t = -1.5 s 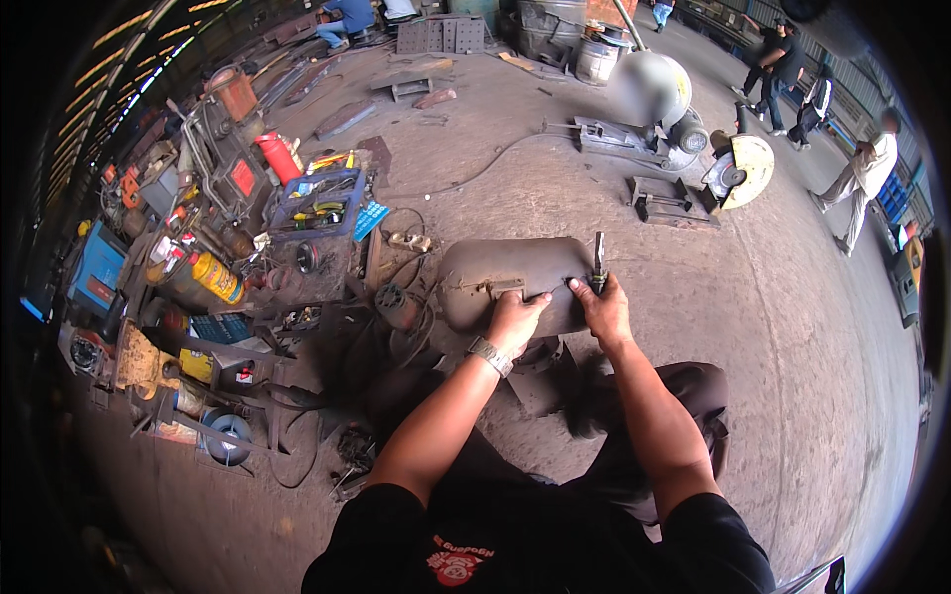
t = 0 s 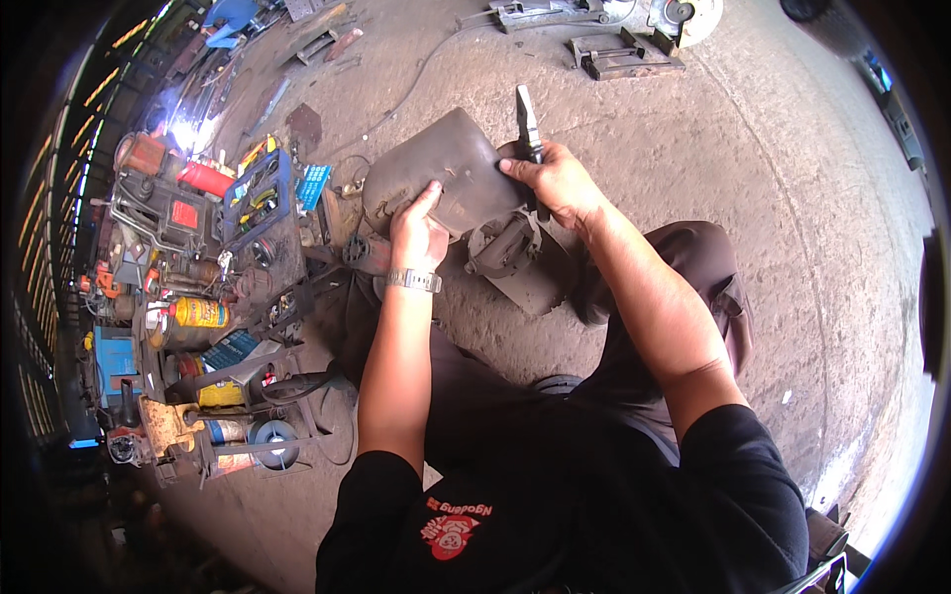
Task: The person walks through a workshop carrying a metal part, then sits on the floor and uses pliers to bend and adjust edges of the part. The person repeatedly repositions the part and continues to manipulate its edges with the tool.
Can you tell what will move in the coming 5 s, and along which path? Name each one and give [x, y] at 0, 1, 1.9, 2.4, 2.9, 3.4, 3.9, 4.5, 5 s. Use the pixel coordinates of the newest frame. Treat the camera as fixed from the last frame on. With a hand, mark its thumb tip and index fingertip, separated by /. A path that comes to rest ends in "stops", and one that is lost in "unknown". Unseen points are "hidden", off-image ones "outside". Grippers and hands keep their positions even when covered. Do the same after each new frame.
worn grey welding mask: [441, 175] [431, 189] [462, 186] [447, 184] [451, 188] [451, 187] [460, 195] stops
black and green handled pliers: [530, 137] [505, 160] [536, 157] [532, 157] [541, 164] [534, 170] [536, 173] stops
left hand: [431, 184]/[439, 168] [449, 184]/[445, 176] [471, 198]/[472, 182] [464, 194]/[461, 174] [472, 192]/[471, 177] [471, 190]/[467, 178] [475, 196]/[475, 182] stops
right hand: [501, 166]/[500, 156] [501, 180]/[512, 157] [521, 179]/[539, 168] [516, 180]/[534, 163] [522, 182]/[537, 173] [519, 188]/[540, 170] [523, 190]/[541, 176] stops

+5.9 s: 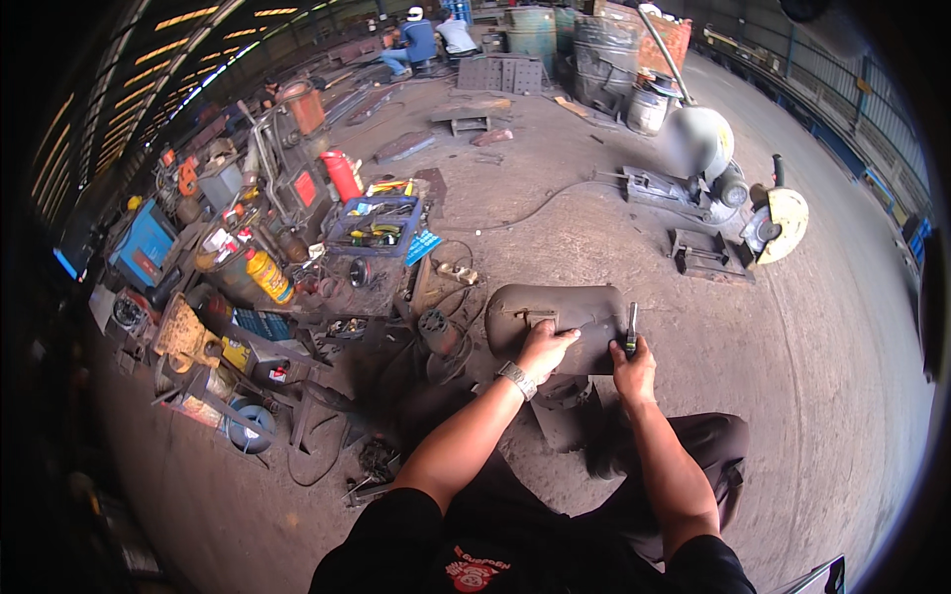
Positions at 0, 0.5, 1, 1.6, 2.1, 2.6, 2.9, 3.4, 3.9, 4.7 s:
worn grey welding mask: [557, 324] [530, 315] [539, 321] [544, 318] [542, 318] [554, 315] [556, 316] [561, 309] [563, 305] [559, 319]
black and green handled pliers: [632, 337] [605, 326] [623, 328] [626, 324] [624, 329] [634, 328] stops
left hand: [575, 331]/[573, 330] [549, 323]/[546, 326] [562, 328]/[563, 325] [562, 331]/[566, 324] [563, 335]/[563, 325] [567, 332]/[568, 321] [565, 333]/[567, 323] [569, 331]/[572, 321] [564, 323]/[553, 328] [568, 325]/[572, 317]
right hand: [613, 342]/[625, 339] [590, 333]/[603, 325] [602, 334]/[612, 331] [604, 333]/[614, 328] [605, 337]/[616, 333] [609, 335]/[617, 333] [609, 338]/[616, 335] [613, 337]/[628, 333] [615, 331]/[624, 330] [613, 338]/[620, 336]

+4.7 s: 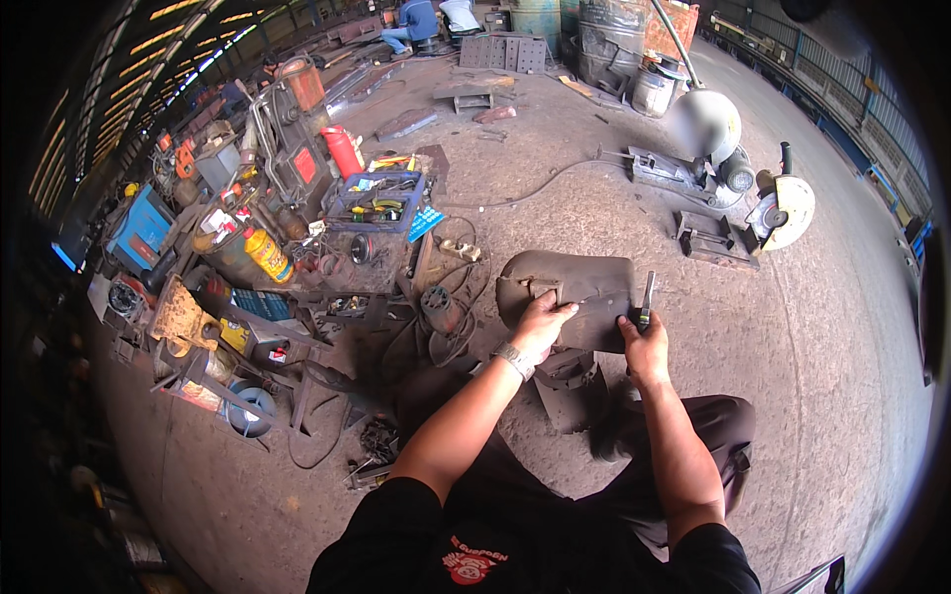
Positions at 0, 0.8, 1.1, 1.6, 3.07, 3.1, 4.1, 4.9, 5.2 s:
black and green handled pliers: [646, 310] [648, 315] [636, 316] [645, 316] [650, 310] [648, 310] [634, 325] [652, 331] [651, 309]
left hand: [576, 304]/[579, 295] [588, 317]/[591, 312] [578, 314]/[579, 300] [572, 309]/[578, 300] [569, 307]/[574, 293] [569, 308]/[575, 295] [572, 312]/[561, 320] [553, 298]/[553, 297] [584, 326]/[580, 321]

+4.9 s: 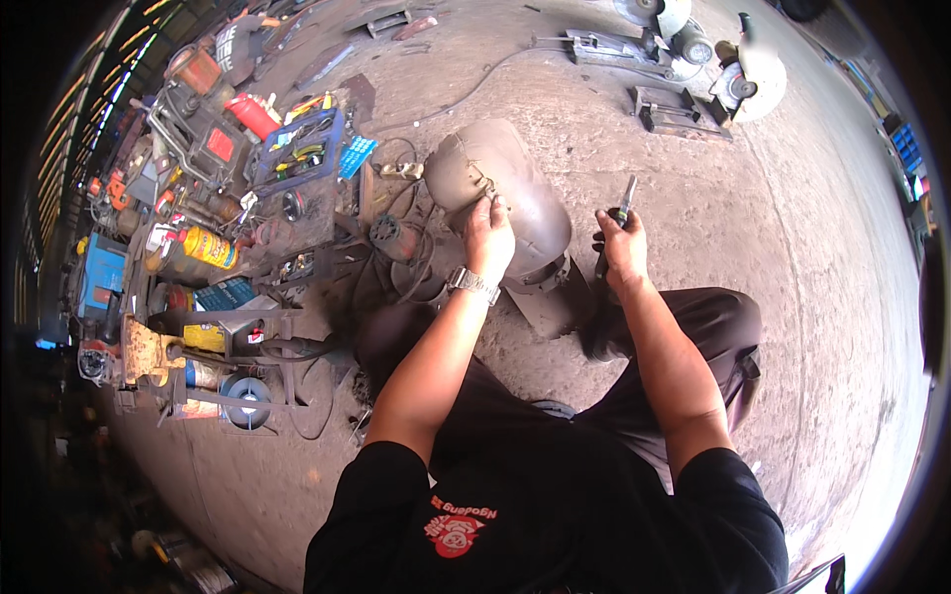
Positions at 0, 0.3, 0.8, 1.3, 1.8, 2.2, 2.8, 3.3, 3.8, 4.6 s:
worn grey welding mask: [501, 196] [521, 210] [535, 204] [533, 205] [540, 217] [539, 215] [544, 219] [544, 224] [542, 220] [549, 224]
black and green handled pliers: [621, 217] [615, 193] [612, 182] [612, 175] [602, 176] [601, 175] [603, 173] [600, 178] [602, 179] [609, 178]
left hand: [498, 199]/[500, 199] [539, 224]/[535, 219] [546, 246]/[540, 242] [546, 221]/[544, 225] [540, 213]/[538, 226] [538, 211]/[537, 223] [541, 216]/[539, 228] [537, 215]/[535, 228] [536, 214]/[534, 224] [542, 222]/[541, 233]
right hand: [597, 212]/[605, 213] [592, 189]/[600, 188] [591, 194]/[602, 180] [589, 192]/[599, 180] [582, 197]/[594, 170] [581, 195]/[595, 173] [581, 196]/[600, 171] [580, 200]/[597, 175] [582, 200]/[599, 175] [584, 201]/[610, 177]

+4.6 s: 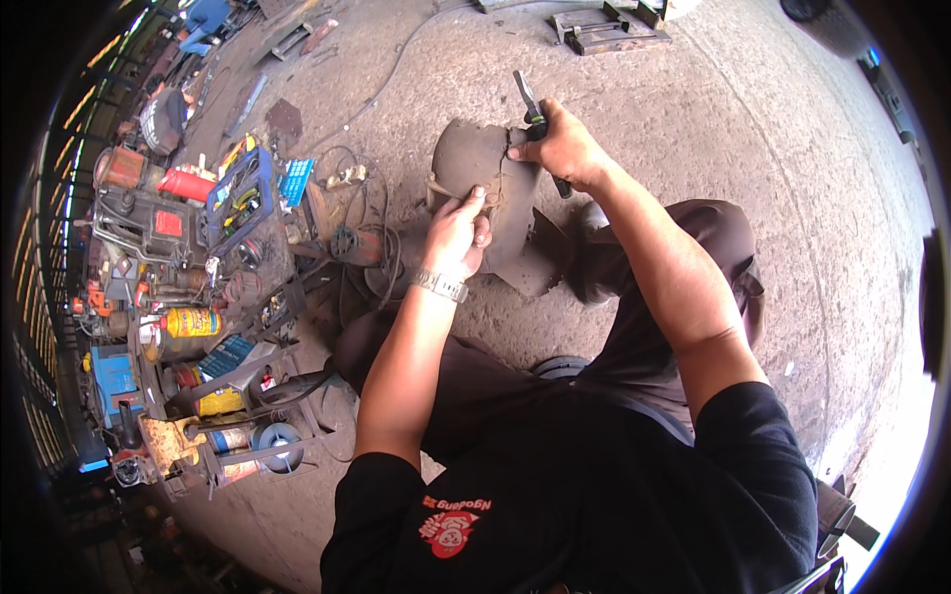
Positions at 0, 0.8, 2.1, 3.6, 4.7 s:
worn grey welding mask: [486, 189] [493, 197] [469, 185] [489, 238] [477, 183]
black and green handled pliers: [535, 119] [536, 123] [531, 127] [498, 153] [571, 137]
left hand: [478, 189]/[481, 200] [486, 195]/[499, 199] [470, 186]/[474, 193] [501, 216]/[468, 178] [405, 174]/[405, 174]
right hand: [515, 152]/[537, 117] [519, 155]/[537, 126] [511, 155]/[522, 132] [512, 198]/[499, 152] [547, 143]/[551, 139]

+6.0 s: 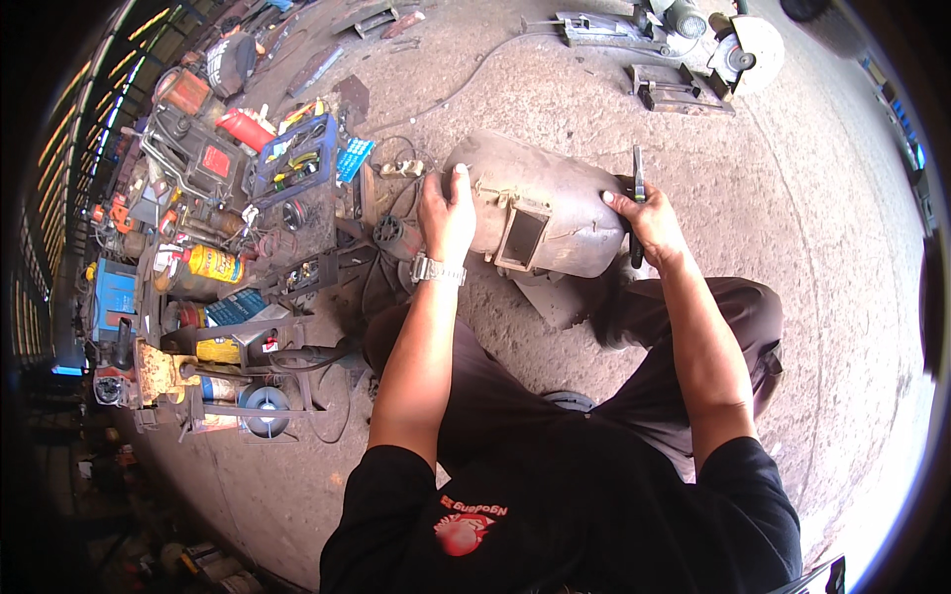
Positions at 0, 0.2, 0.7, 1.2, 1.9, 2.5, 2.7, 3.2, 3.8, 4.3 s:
left hand: [461, 168]/[450, 181] [458, 168]/[452, 181] [457, 167]/[459, 186] [455, 167]/[468, 172] [461, 168]/[470, 170] [456, 168]/[460, 170] [461, 167]/[466, 177] [446, 171]/[447, 189] [446, 171]/[459, 192] [447, 167]/[461, 192]

